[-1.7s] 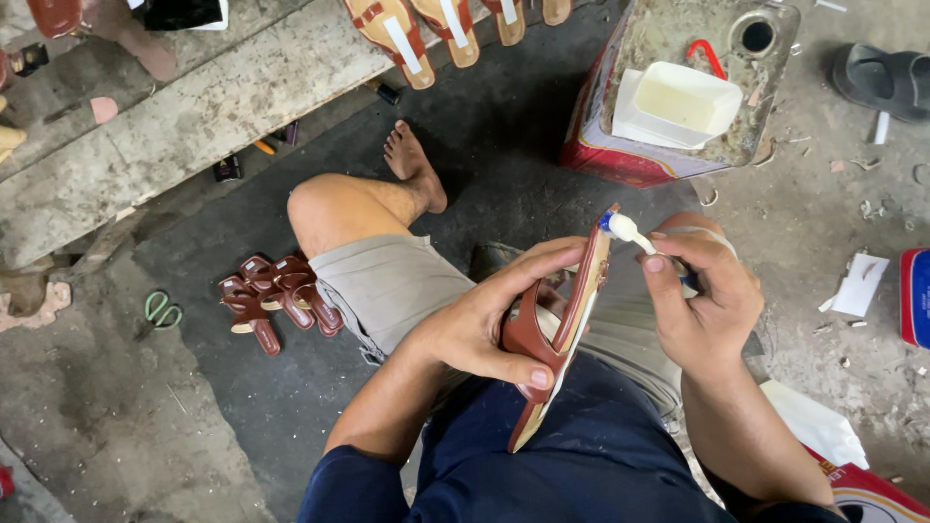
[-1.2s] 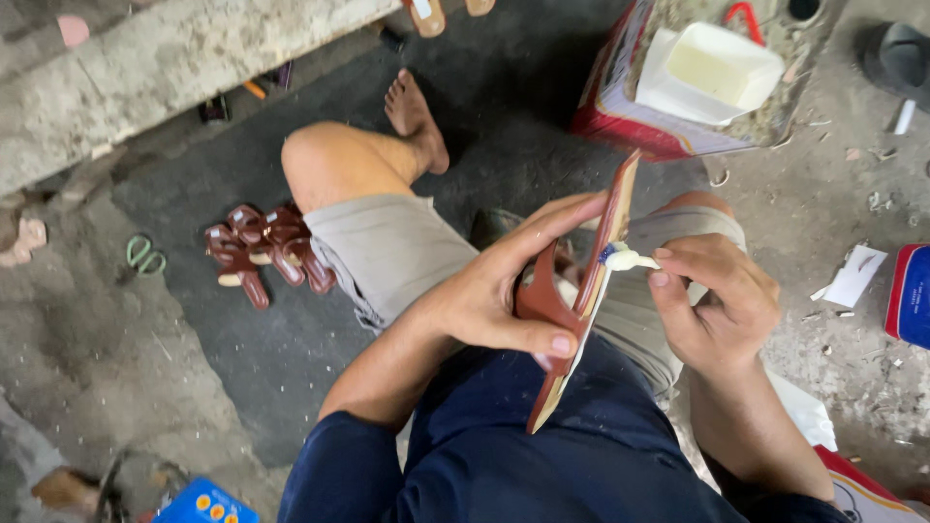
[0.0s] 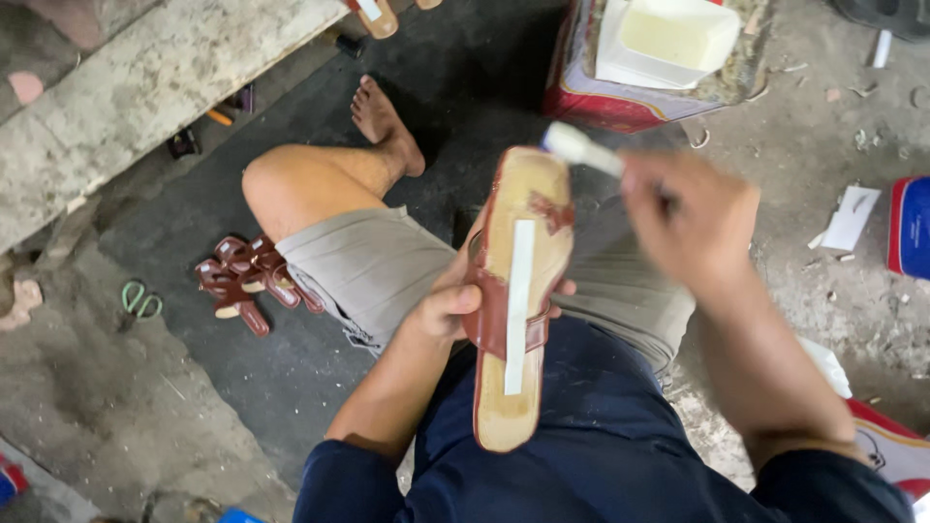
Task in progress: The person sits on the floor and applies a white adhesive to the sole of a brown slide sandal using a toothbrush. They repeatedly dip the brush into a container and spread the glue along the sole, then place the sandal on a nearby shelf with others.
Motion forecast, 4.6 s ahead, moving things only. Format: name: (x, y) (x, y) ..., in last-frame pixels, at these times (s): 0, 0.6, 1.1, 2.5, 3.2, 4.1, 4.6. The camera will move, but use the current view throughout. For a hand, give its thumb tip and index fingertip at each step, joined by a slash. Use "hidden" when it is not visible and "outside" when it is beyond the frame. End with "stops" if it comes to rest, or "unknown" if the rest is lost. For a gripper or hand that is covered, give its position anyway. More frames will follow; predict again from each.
white and blue toothbrush: (618, 167) (703, 33) (609, 263) (620, 295) (656, 336) (706, 47) (737, 113)
brown slide sandal: (520, 298) (525, 282) (538, 256) (518, 256) (511, 240) (525, 220) (494, 218)
left hand: (475, 298)/(517, 194) (489, 264)/(490, 192) (521, 270)/(493, 159) (518, 270)/(446, 171) (484, 239)/(433, 169) (557, 251)/(503, 182) (516, 235)/(478, 217)
right hand: (636, 172)/(633, 163) (715, 50)/(717, 47) (622, 262)/(616, 246) (634, 300)/(632, 284) (645, 336)/(653, 310) (714, 58)/(708, 45) (751, 116)/(753, 103)

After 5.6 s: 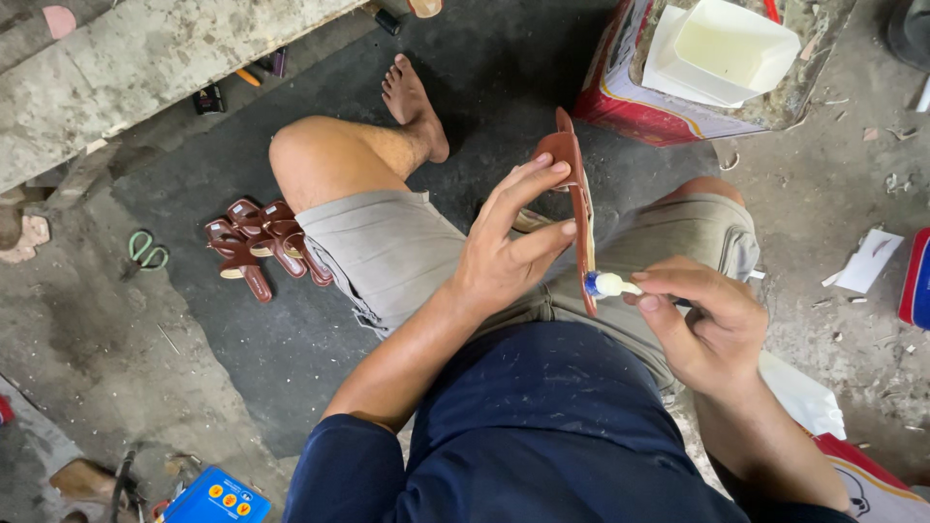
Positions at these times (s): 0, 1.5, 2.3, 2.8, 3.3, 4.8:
white and blue toothbrush: (639, 292) (676, 228) (650, 283) (660, 264) (625, 302) (635, 318)
brown slide sandal: (577, 211) (592, 274) (582, 260) (588, 253) (567, 228) (575, 222)
left hand: (575, 236)/(573, 221) (586, 261)/(609, 161) (569, 237)/(563, 143) (573, 243)/(559, 154) (554, 215)/(537, 137) (558, 216)/(559, 144)
right hand: (644, 295)/(644, 283) (686, 227)/(692, 219) (665, 271)/(670, 268) (672, 263)/(677, 259) (632, 298)/(642, 293) (643, 307)/(648, 305)

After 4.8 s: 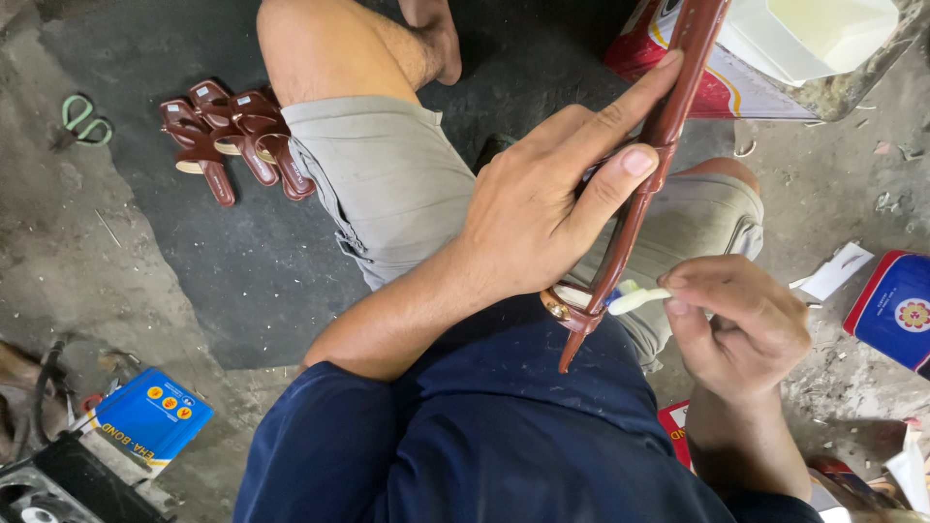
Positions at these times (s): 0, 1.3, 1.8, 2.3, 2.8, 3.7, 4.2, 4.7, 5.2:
white and blue toothbrush: (661, 293) (739, 180) (723, 142) (897, 53) (653, 112) (653, 120) (688, 62) (717, 145) (725, 230)
brown slide sandal: (650, 174) (724, 162) (748, 243) (774, 133) outside outside outside stops
brown slide sandal: (279, 150) (279, 150) (279, 150) (279, 150) (279, 150) (279, 150) (279, 150) (136, 124) (653, 156)
left hand: (634, 163)/(652, 74) (610, 148)/(600, 80) (665, 300)/(667, 169) (603, 206)/(628, 42) (436, 24)/outside outside outside (275, 139)/(257, 144) (518, 177)/(533, 126)
right hand: (671, 283)/(681, 282) (721, 227)/(668, 183) (739, 192)/(694, 162) (852, 131)/(804, 70) (604, 112)/(630, 114) (598, 127)/(621, 120) (634, 94)/(635, 86) (678, 140)/(666, 161) (575, 248)/(644, 190)

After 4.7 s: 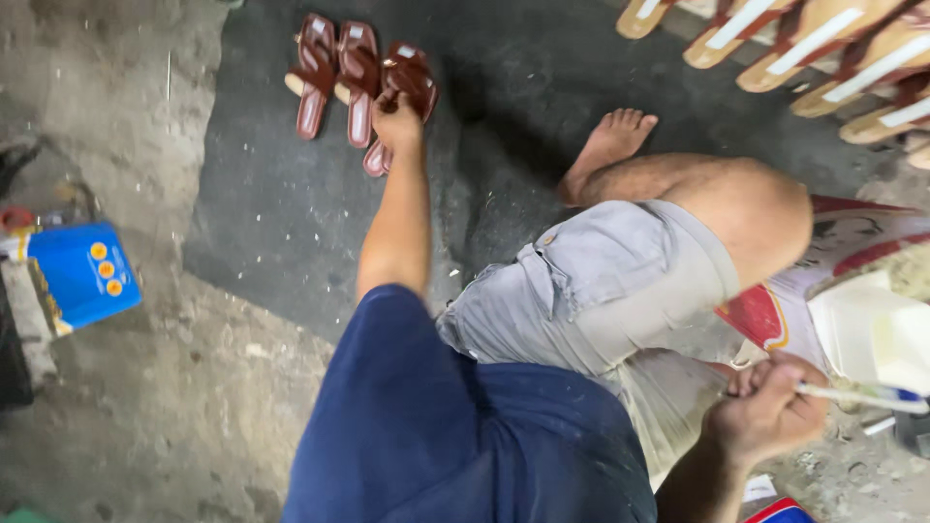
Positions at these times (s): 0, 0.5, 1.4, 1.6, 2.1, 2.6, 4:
white and blue toothbrush: (821, 392) (827, 487) outside outside (847, 468) (825, 498) (805, 501)
brown slide sandal: (405, 87) (840, 430) (793, 434) (808, 417) (880, 406) (894, 430) outside
left hand: (413, 91)/(391, 83) (758, 399)/(777, 357) (732, 460)/(796, 391) (732, 440)/(800, 395) (757, 441)/(824, 447) (774, 476)/(837, 507) outside
right hand: (794, 367)/(769, 370) (697, 420)/(789, 424) outside outside (855, 487)/(874, 471) (821, 504)/(846, 513) (804, 506)/(822, 512)

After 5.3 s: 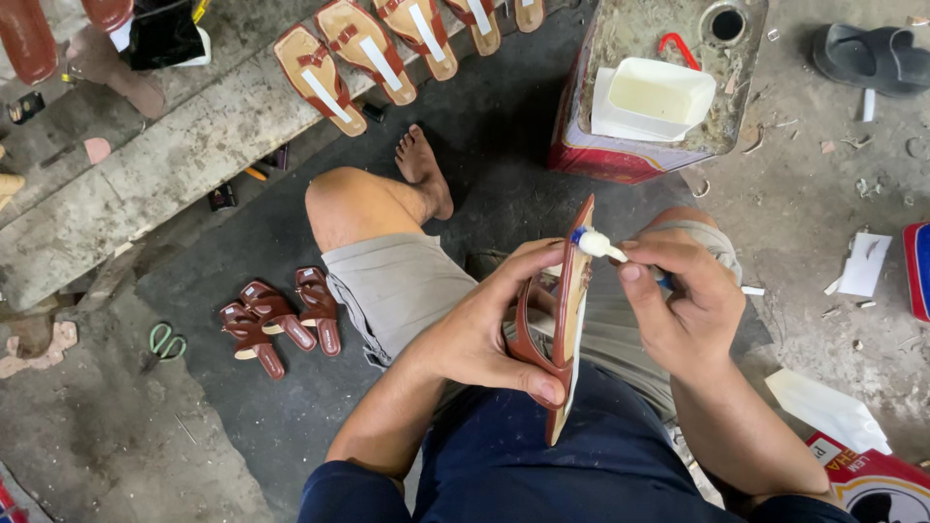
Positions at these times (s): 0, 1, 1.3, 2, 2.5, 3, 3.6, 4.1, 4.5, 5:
white and blue toothbrush: (620, 256) (603, 316) (574, 291) (672, 81) (662, 203) (597, 317) (600, 299) (612, 317) (614, 319) (672, 335)
brown slide sandal: (564, 320) (543, 309) (514, 305) (528, 314) (521, 279) (523, 284) (538, 304) (507, 274) (512, 272) (549, 244)
left hand: (551, 399)/(560, 253) (530, 379)/(524, 221) (481, 347)/(493, 209) (495, 314)/(509, 232) (503, 291)/(476, 204) (521, 310)/(481, 202) (538, 332)/(494, 220) (519, 301)/(447, 213) (515, 292)/(451, 204) (514, 249)/(473, 198)
right hand: (628, 264)/(634, 252) (609, 302)/(614, 294) (588, 286)/(588, 283) (689, 88)/(692, 84) (697, 211)/(691, 197) (607, 310)/(605, 299) (613, 302)/(610, 288) (627, 318)/(623, 305) (625, 317)/(627, 306) (617, 297)/(646, 289)

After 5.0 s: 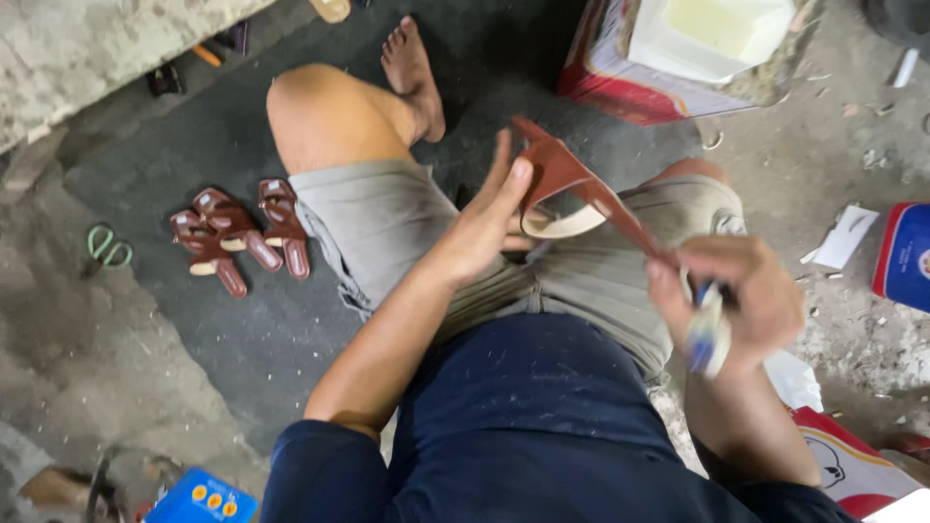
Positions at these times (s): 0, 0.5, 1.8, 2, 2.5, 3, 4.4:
white and blue toothbrush: (709, 312) (764, 74) (613, 253) (614, 267) (667, 229) (684, 207) (617, 262)
brown slide sandal: (584, 189) (577, 188) (565, 192) (559, 183) (594, 218) (599, 249) (535, 241)
left hand: (539, 190)/(497, 119) (577, 214)/(553, 141) (555, 237)/(548, 233) (552, 223)/(549, 210) (581, 268)/(581, 182) (584, 293)/(612, 181) (524, 224)/(529, 106)
right hand: (653, 262)/(689, 258) (772, 108)/(778, 95) (621, 260)/(621, 243) (618, 273)/(621, 260) (658, 246)/(667, 226) (679, 214)/(696, 197) (631, 250)/(637, 247)

